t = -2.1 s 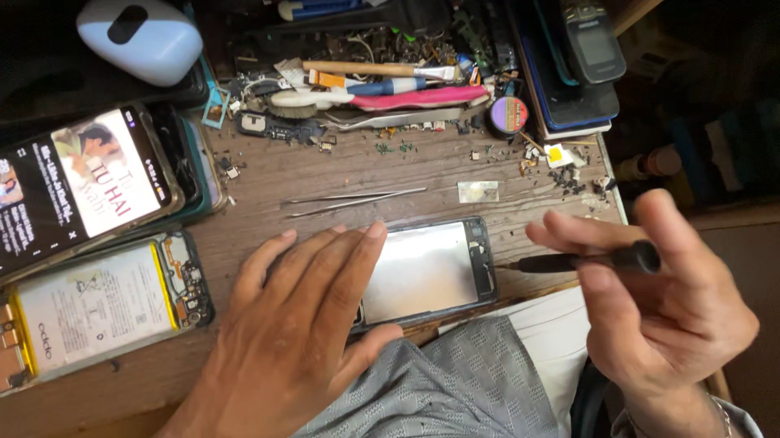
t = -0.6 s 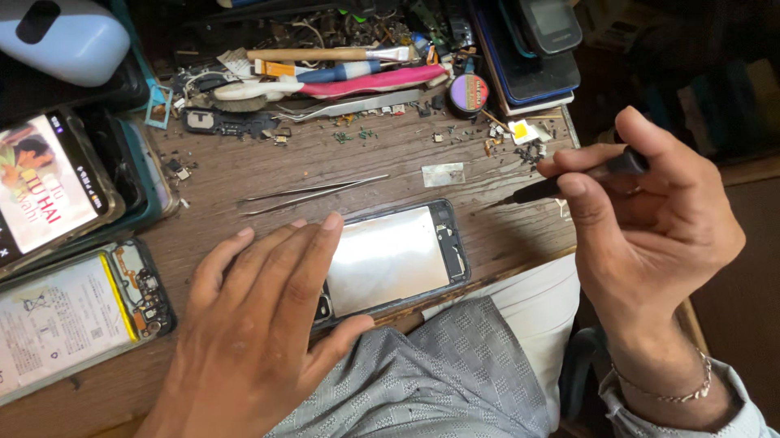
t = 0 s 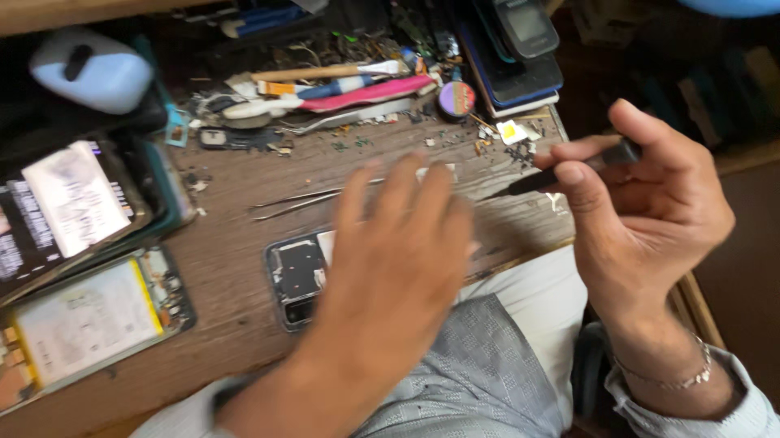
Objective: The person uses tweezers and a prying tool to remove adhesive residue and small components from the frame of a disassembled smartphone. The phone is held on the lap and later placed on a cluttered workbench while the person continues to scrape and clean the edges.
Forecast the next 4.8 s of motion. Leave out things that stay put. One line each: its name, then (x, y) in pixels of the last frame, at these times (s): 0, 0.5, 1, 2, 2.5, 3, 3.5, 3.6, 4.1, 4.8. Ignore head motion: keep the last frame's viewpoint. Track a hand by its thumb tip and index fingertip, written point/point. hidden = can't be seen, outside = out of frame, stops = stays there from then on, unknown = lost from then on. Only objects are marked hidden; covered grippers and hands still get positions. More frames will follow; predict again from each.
opened smartphone with silver inner plate: (347, 263) (347, 263) (347, 263) (367, 260) stops
black precision screwdriver: (561, 174) (576, 178) (588, 169) (534, 248) (529, 241) (514, 258) (509, 255) (507, 258) (509, 245) (514, 239)
left hand: (464, 252)/(455, 207) (479, 202)/(478, 190) (472, 204)/(471, 193) (380, 322)/(330, 215) (376, 309)/(322, 206) stops
right hand: (569, 162)/(618, 121) (579, 166)/(627, 129) (596, 157)/(644, 118) (546, 244)/(571, 196) (542, 235)/(565, 186) (508, 266)/(519, 238) (510, 268)/(508, 224) (509, 263)/(505, 223) (523, 255)/(520, 196) (529, 247)/(541, 180)

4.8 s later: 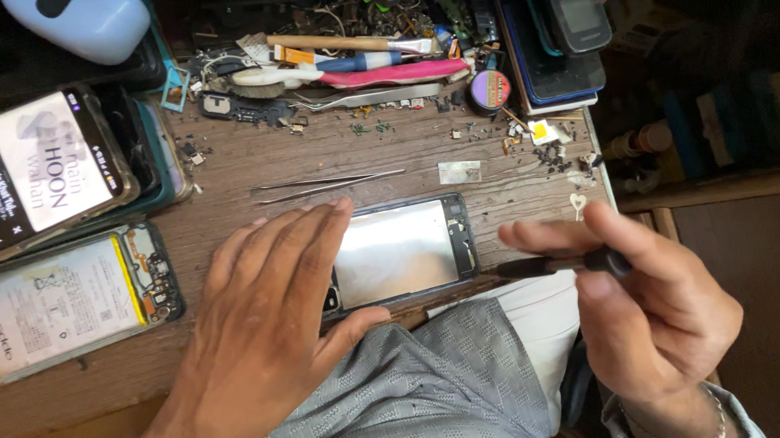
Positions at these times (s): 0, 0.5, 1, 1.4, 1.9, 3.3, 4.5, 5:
black precision screwdriver: (556, 264) (555, 276) (566, 269) (559, 270) (550, 270) (539, 300) (537, 300) (527, 296)
right hand: (571, 275)/(597, 202) (558, 284)/(590, 218) (586, 267)/(648, 206) (572, 276)/(621, 219) (555, 272)/(593, 213) (531, 298)/(539, 270) (546, 288)/(541, 260) (539, 273)/(542, 256)

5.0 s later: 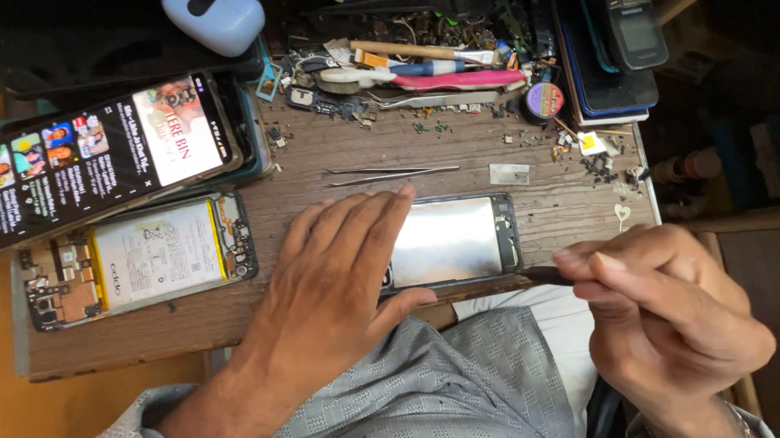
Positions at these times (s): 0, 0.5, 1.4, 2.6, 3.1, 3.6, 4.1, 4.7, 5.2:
black precision screwdriver: (573, 280) (594, 284) (590, 268) (631, 243) hidden hidden hidden hidden hidden
right hand: (585, 261)/(590, 241) (593, 268)/(595, 241) (600, 275)/(623, 222) (645, 236)/(664, 215) (525, 289)/(521, 264) (527, 288)/(536, 265) (560, 229)/(578, 207) (571, 229)/(581, 214) (528, 287)/(537, 261)

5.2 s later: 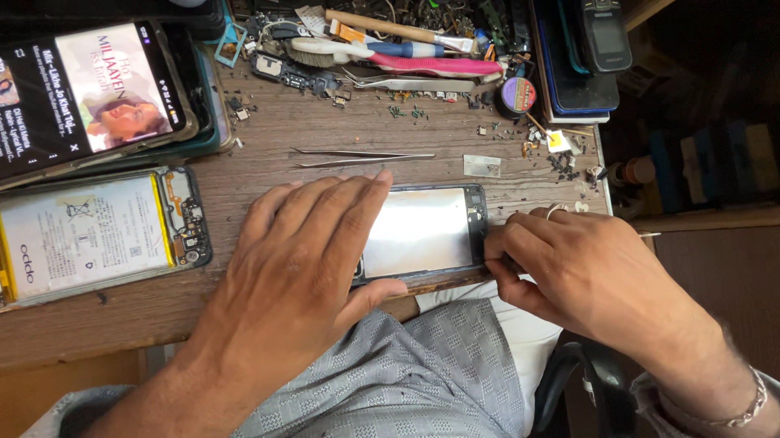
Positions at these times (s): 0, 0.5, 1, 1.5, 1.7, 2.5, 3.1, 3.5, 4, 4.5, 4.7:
right hand: (494, 278)/(504, 253) (485, 283)/(507, 260) (533, 220)/(551, 203) (548, 203)/(552, 187) (510, 198)/(518, 181) (495, 206)/(519, 184) (550, 185)/(557, 173) (478, 199)/(491, 180) (465, 197)/(492, 179) (524, 200)/(536, 180) (536, 187)/(546, 172)

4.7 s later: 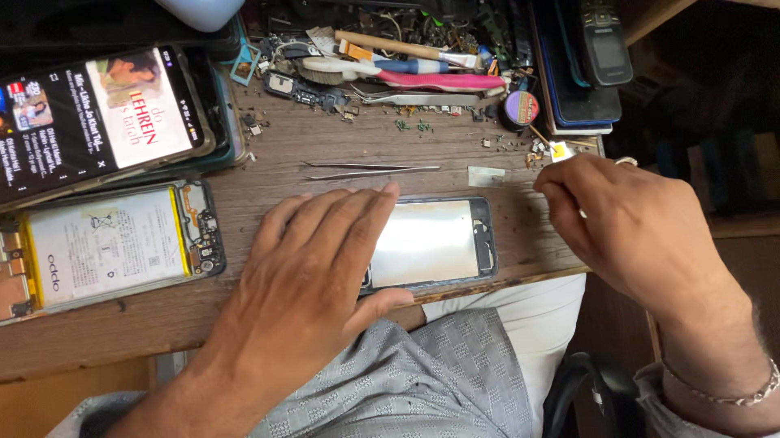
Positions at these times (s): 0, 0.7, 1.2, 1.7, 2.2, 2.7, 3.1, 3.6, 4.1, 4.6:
opened smartphone with silver inner plate: (399, 246) (430, 244) (422, 217) (403, 258) (404, 256) (404, 249) (402, 249) (401, 254) (396, 252) (402, 255)
black precision screwdriver: hidden (552, 202) (514, 281) (665, 251) (592, 201) (605, 175) hidden hidden hidden hidden
small black camera lens cover: hidden hidden (364, 145) (477, 218) (468, 221) (464, 215) (460, 220) (485, 213) (509, 206) (527, 221)
left hand: (411, 308)/(383, 188) (405, 297)/(366, 192) (413, 262)/(397, 185) (373, 238)/(419, 198) (412, 321)/(413, 204) (403, 312)/(410, 201) (407, 313)/(412, 203) (402, 312)/(403, 199) (405, 313)/(405, 204) (401, 317)/(406, 208)
right hand: (541, 200)/(550, 185) (504, 230)/(496, 221) (494, 282)/(486, 260) (702, 230)/(680, 199) (628, 201)/(659, 179) (625, 144)/(645, 105) (462, 238)/(459, 200) (463, 255)/(450, 202) (543, 210)/(531, 195) (565, 219)/(561, 208)

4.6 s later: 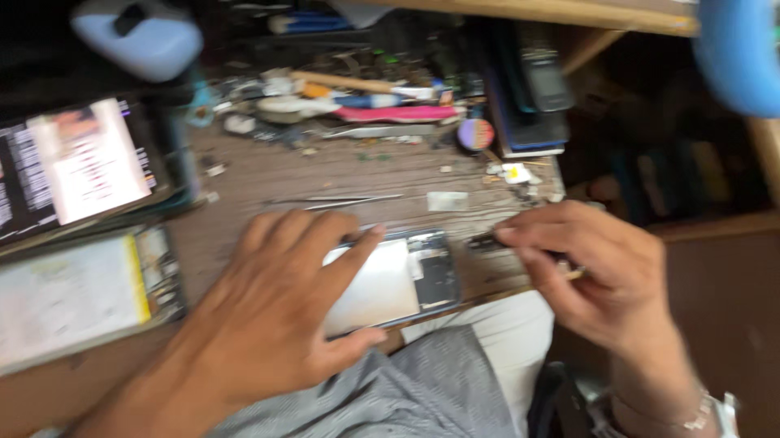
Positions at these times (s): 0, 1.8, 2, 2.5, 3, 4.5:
black precision screwdriver: hidden (666, 248) (516, 238) (504, 209) (511, 208) (498, 196)
left hand: (372, 345)/(370, 237) (356, 348)/(359, 245) (368, 345)/(370, 237) (366, 337)/(363, 231) (369, 342)/(365, 233) (369, 343)/(365, 234)
right hand: (520, 238)/(515, 229) (681, 246)/(695, 211) (538, 229)/(565, 181) (518, 195)/(550, 162) (527, 202)/(558, 170) (508, 196)/(532, 140)

